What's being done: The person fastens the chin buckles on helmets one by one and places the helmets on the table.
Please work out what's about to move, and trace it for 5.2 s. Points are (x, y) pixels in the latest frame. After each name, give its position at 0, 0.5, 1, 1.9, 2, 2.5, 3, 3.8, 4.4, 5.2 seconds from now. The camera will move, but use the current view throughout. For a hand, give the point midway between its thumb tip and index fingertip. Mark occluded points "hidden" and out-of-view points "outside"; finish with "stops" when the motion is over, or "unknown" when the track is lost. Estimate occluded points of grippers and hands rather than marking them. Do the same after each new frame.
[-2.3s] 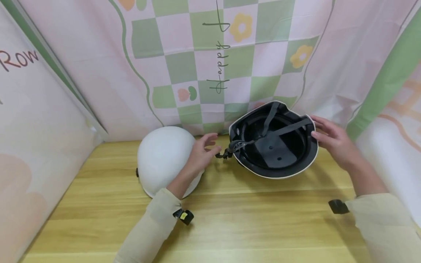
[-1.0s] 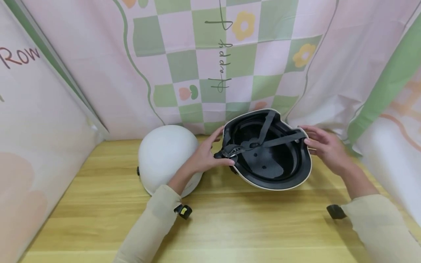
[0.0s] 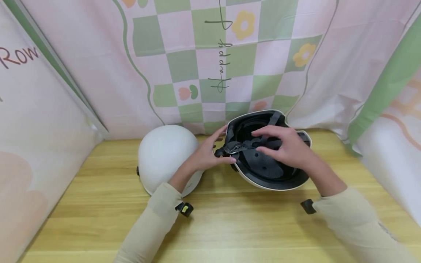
left hand: (240, 141) (241, 141) (240, 141) (239, 142) (239, 142) (238, 145) (233, 144) (234, 134) (238, 134) (244, 138)
right hand: (263, 143) (244, 148) (254, 141) (271, 126) (271, 129) (277, 133) (279, 136) (279, 139) (280, 142) (277, 137)

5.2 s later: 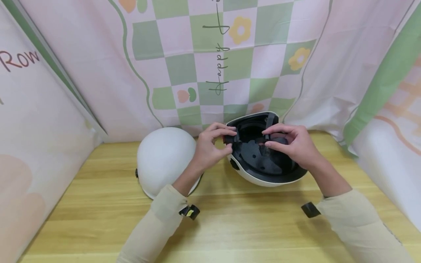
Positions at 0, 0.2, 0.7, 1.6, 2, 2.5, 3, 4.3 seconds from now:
left hand: (242, 139) (243, 140) (244, 139) (250, 143) (253, 142) (254, 143) (254, 145) (255, 147)
right hand: (273, 138) (272, 139) (271, 138) (268, 141) (268, 141) (269, 141) (269, 144) (264, 146)

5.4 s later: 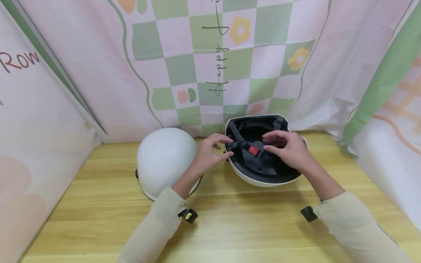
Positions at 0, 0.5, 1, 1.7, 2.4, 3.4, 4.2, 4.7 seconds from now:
white helmet with black chin strap: (265, 150) (264, 151) (264, 151) (265, 152) (266, 153) (266, 153) (274, 149) (273, 149)
left hand: (241, 147) (239, 148) (236, 145) (236, 144) (237, 145) (239, 146) (246, 152) (247, 155)
right hand: (272, 142) (278, 138) (299, 135) (303, 137) (306, 141) (310, 145) (318, 141) (316, 138)

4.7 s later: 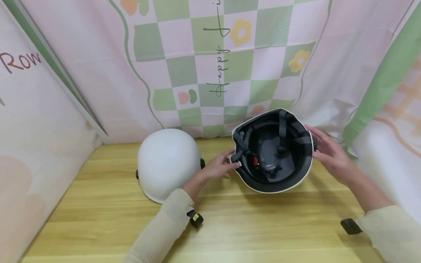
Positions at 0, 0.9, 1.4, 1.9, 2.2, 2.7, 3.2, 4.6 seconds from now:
left hand: (247, 156) (248, 165) (245, 171) (259, 150) (271, 140) (288, 135) (293, 136) (283, 128)
right hand: (317, 140) (303, 139) (295, 138) (297, 138) (298, 137) (299, 139) (299, 139) (299, 135)

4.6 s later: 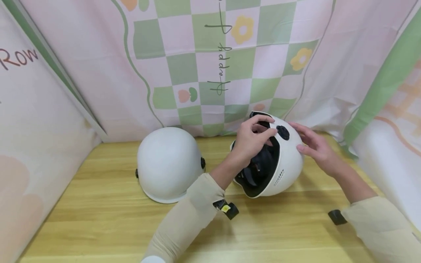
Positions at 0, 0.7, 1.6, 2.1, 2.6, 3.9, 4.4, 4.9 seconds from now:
left hand: (285, 127) (272, 123) (257, 122) (249, 123) (244, 128) (236, 137) (233, 141) (237, 141)
right hand: (301, 135) (307, 133) (308, 137) (307, 140) (307, 140) (307, 144) (304, 145) (303, 145)

